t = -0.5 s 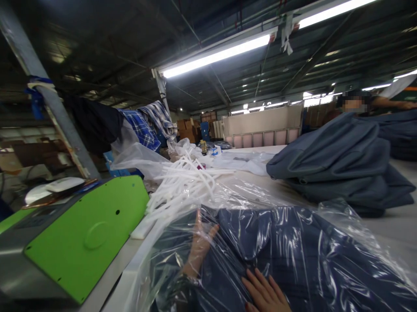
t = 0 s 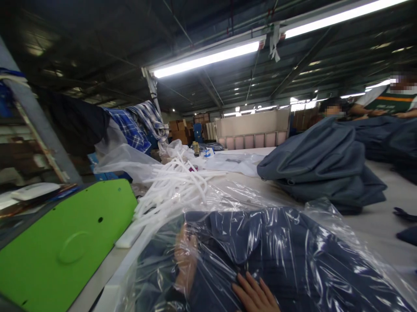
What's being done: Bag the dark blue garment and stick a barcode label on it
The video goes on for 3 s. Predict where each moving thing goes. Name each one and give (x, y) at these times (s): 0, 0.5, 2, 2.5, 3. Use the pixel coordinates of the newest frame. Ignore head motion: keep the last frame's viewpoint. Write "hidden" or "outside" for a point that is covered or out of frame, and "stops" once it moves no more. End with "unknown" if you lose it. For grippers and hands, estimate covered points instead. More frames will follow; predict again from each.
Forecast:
folded dark blue garment: (265, 262) (267, 262) (268, 281) stops
clear plastic garment bag: (254, 256) hidden (249, 276) (253, 287) (263, 308)

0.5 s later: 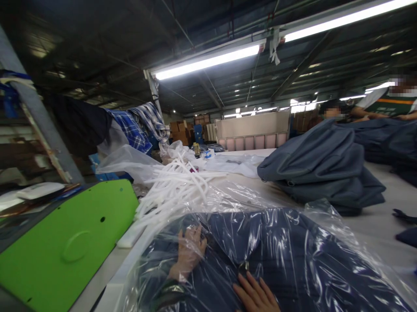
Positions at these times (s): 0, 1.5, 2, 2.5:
folded dark blue garment: (267, 262) (268, 280) stops
clear plastic garment bag: hidden (250, 276) (253, 287) (263, 307)

